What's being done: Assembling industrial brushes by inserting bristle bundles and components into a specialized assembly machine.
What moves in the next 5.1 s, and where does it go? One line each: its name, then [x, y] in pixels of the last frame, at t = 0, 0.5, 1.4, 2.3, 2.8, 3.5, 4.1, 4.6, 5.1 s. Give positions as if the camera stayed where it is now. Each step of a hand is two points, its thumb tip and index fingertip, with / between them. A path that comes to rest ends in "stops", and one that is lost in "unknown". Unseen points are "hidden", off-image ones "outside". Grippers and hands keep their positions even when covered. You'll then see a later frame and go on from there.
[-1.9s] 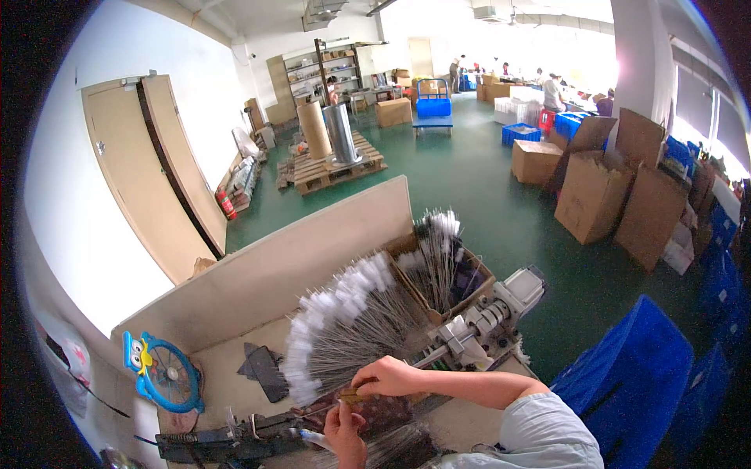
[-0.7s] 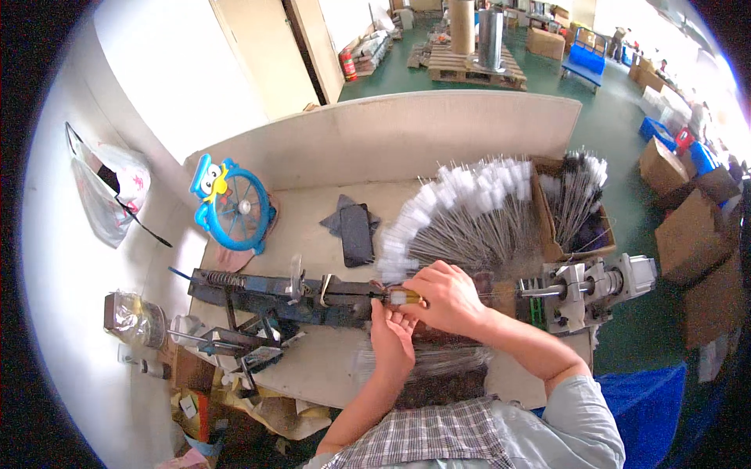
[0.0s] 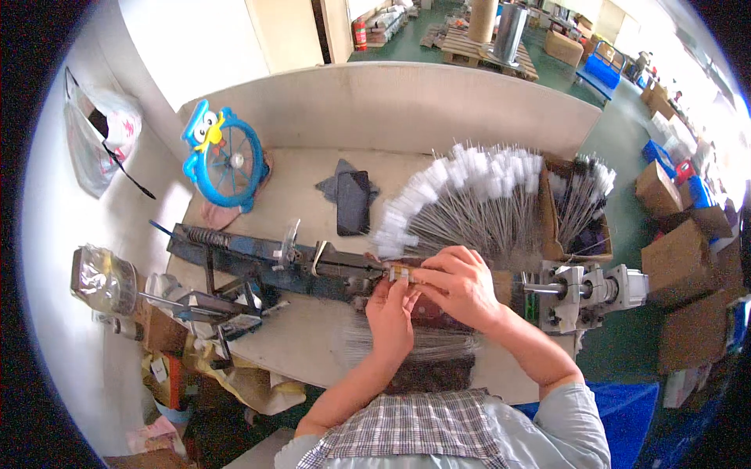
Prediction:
yellow brass bristle clip: [407, 276] [405, 280] [410, 280] [408, 283] [407, 291] stops
white-wrapped clamp lever: [400, 309] [400, 309] [400, 309] [400, 309] [400, 309] [400, 309] [373, 295] [382, 310] [382, 310]
wire-stem brush with white bristles: [452, 279] [452, 279] [452, 279] [452, 279] [452, 279] [452, 279] [452, 279] [452, 279] [446, 250]
wire-stem brush with white bristles: hidden hidden hidden hidden hidden hidden [422, 332] [496, 264] [485, 270]
small white bristle bundle: [398, 273] [394, 276] [403, 277] [406, 279] [421, 277] [421, 277] [421, 277] [421, 277] hidden
left hand: [402, 281]/[403, 276] [382, 284]/[396, 279] [388, 282]/[392, 280] [360, 282]/[394, 273] [339, 316]/[350, 307] [226, 349]/[234, 344] [365, 291]/[393, 297] [439, 340]/[448, 354] [471, 266]/[475, 253]
right hand: [424, 290]/[420, 276] [402, 291]/[399, 270] [412, 291]/[412, 272] [436, 292]/[434, 285] [460, 329]/[457, 322] [464, 337]/[469, 332] [484, 342]/[478, 334] [565, 281]/[560, 266] [503, 284]/[500, 279]

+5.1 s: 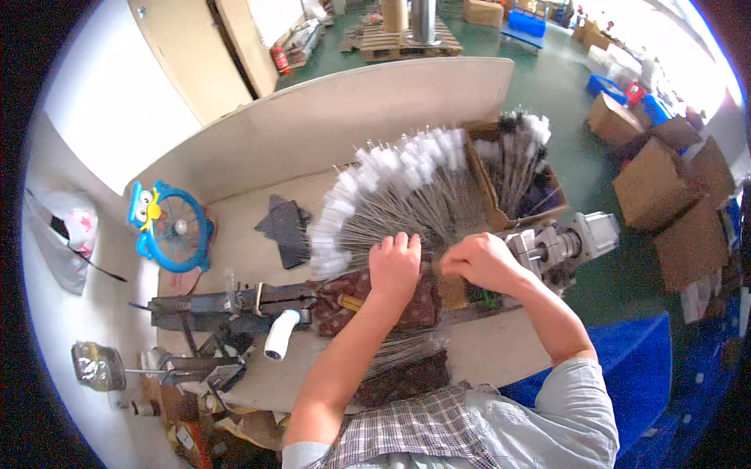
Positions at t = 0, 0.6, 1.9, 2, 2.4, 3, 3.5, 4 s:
yellow brass bristle clip: [350, 304] hidden [372, 310] [372, 314] [391, 316] [401, 290] [349, 285] [348, 290]
wire-stem brush with white bristles: [432, 261] [399, 282] stops
small white bristle bundle: hidden hidden hidden [251, 353] [258, 352] [387, 283] [341, 287] [340, 290]
left hand: [417, 261]/[418, 247] [307, 338]/[319, 338] [251, 355]/[262, 354] [246, 358]/[255, 357] [255, 358]/[260, 358] [385, 289]/[393, 290] [339, 295]/[350, 298] [320, 299]/[345, 290]
right hand: [449, 272]/[446, 268] [334, 298]/[340, 295] [378, 315]/[368, 303] [382, 317]/[374, 310] [404, 317]/[394, 311] [411, 290]/[407, 280] [352, 287]/[355, 283] [348, 301]/[347, 280]

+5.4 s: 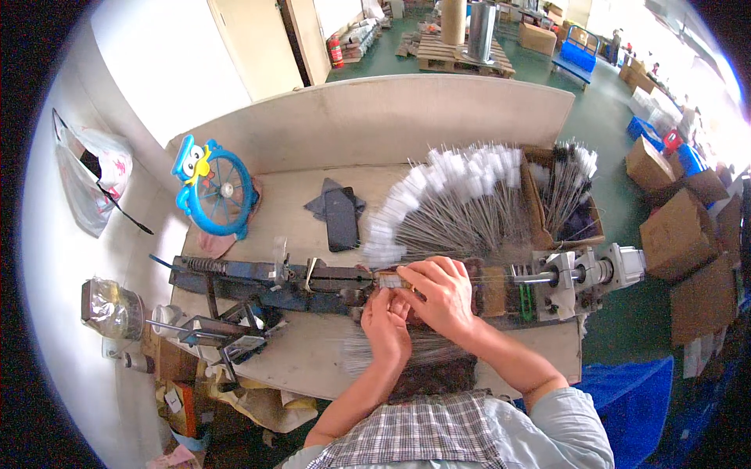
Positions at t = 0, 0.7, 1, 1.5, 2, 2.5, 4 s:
black bristle dispenser lever: [229, 372] [229, 372] [229, 372] [229, 372] [229, 372] [229, 372] [212, 368]
left hand: [379, 292]/[387, 289] [388, 290]/[387, 289] [382, 289]/[386, 291] [391, 287]/[389, 281] [385, 290]/[386, 289] [390, 287]/[387, 284] [203, 370]/[216, 369]
right hand: [405, 292]/[406, 271] [404, 295]/[403, 280] [402, 293]/[399, 278] [407, 294]/[402, 277] [406, 296]/[400, 279] [406, 292]/[402, 277] [472, 331]/[471, 328]

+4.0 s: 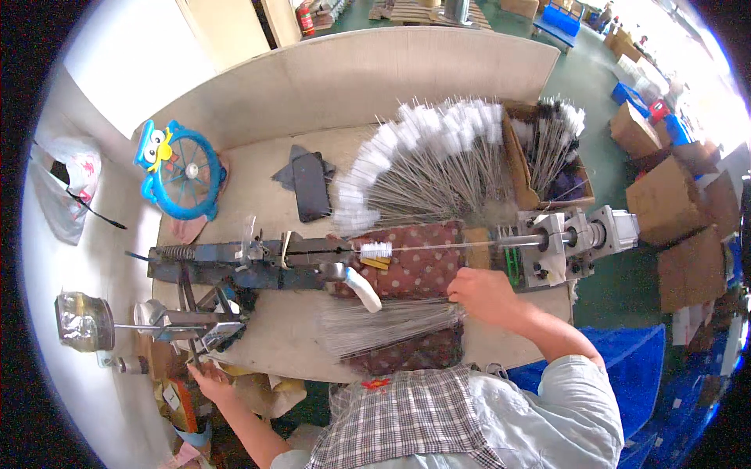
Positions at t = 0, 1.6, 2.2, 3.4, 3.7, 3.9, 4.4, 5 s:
yellow brass bristle clip: [375, 263] [375, 263] hidden [370, 274] [377, 273] [392, 279] [406, 248] [422, 245]
black bristle dispenser lever: [196, 361] [212, 361] stops
wire-stem brush with white bristles: hidden [429, 176] [424, 248] stops
small white bristle bundle: hidden hidden hidden hidden hidden [254, 308] [376, 271] [408, 254]
left hand: [188, 364]/[200, 360] [448, 246]/[447, 238] [329, 301]/[337, 304] [358, 295]/[344, 292] [244, 315]/[257, 316] [249, 313]/[255, 314] [372, 281]/[382, 284] [409, 261]/[415, 260]
right hand: [455, 299]/[454, 295] [497, 224]/[484, 212] [348, 257]/[354, 252] [381, 285]/[370, 264] [386, 280]/[388, 268] [404, 282]/[397, 274] [418, 247]/[415, 236] [433, 247]/[426, 237]

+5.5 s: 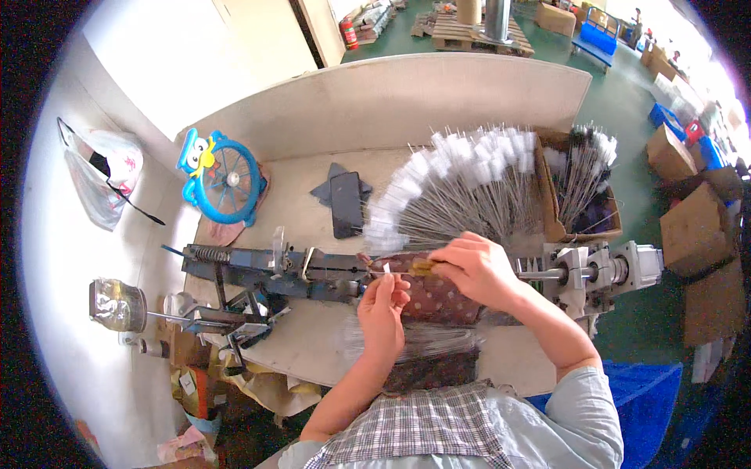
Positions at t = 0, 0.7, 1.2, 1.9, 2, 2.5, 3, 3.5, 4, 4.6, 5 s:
yellow brass bristle clip: [426, 269] [399, 272] [390, 276] [391, 274] [391, 274] [394, 273] [393, 274] [395, 274] [400, 274] [399, 282] [399, 282]
small white bristle bundle: [387, 270] [381, 272] [382, 273] [373, 275] [373, 276] [378, 276] [376, 276] [377, 275] [381, 276] [401, 273] [401, 273]
left hand: [386, 278]/[394, 279] [367, 277]/[397, 270] [388, 280]/[388, 280] [376, 280]/[386, 275] [379, 277]/[388, 277] [384, 278]/[390, 280] [390, 277]/[390, 273] [391, 280]/[391, 273] [360, 280]/[386, 269] [354, 313]/[362, 296] [214, 357]/[226, 358]
right hand: [437, 273]/[435, 260] [398, 283]/[401, 267] [408, 288]/[404, 274] [396, 286]/[389, 270] [396, 284]/[389, 269] [403, 285]/[398, 269] [407, 284]/[400, 269] [410, 285]/[405, 270] [429, 286]/[427, 274] [454, 321]/[453, 312] [473, 329]/[470, 324]

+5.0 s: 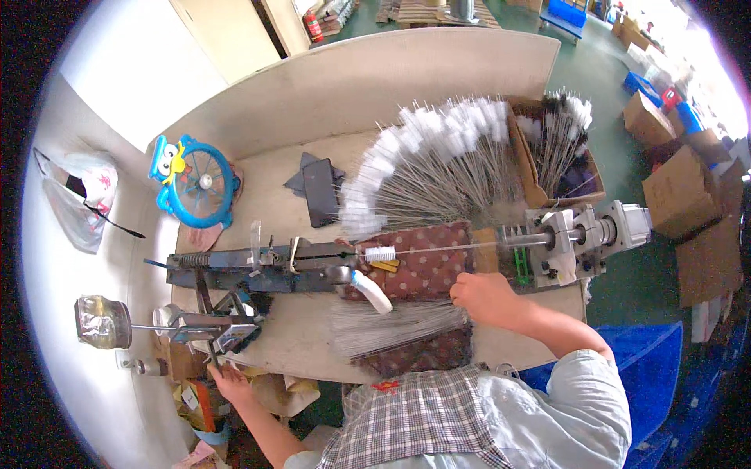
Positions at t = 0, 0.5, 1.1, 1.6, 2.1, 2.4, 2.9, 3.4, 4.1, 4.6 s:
yellow brass bristle clip: [384, 266] [384, 266] [384, 266] [384, 266] [384, 266] [384, 266] [384, 266] [384, 266] [382, 263] [397, 278]
thin metal wire stem: hidden hidden hidden [417, 312] [437, 262] [440, 239] [427, 257] [430, 255] stops
small white bristle bundle: [379, 253] [379, 253] [379, 253] [402, 277] hidden hidden hidden hidden hidden hidden
left hand: [208, 365]/[220, 364] [309, 324]/[316, 318] [307, 303]/[339, 302] [474, 242]/[474, 236] [501, 322]/[509, 300] [456, 233]/[473, 237] [408, 266]/[417, 255] [297, 292]/[327, 298] [379, 282]/[376, 287] [280, 313]/[288, 314]
right hand: [464, 304]/[460, 300] [467, 297]/[462, 291] [466, 304]/[462, 300] [477, 310]/[466, 301] [509, 236]/[497, 227] [498, 242]/[493, 238] [449, 262]/[446, 252] [359, 260]/[358, 254] [402, 289]/[391, 277] [404, 283]/[395, 274]

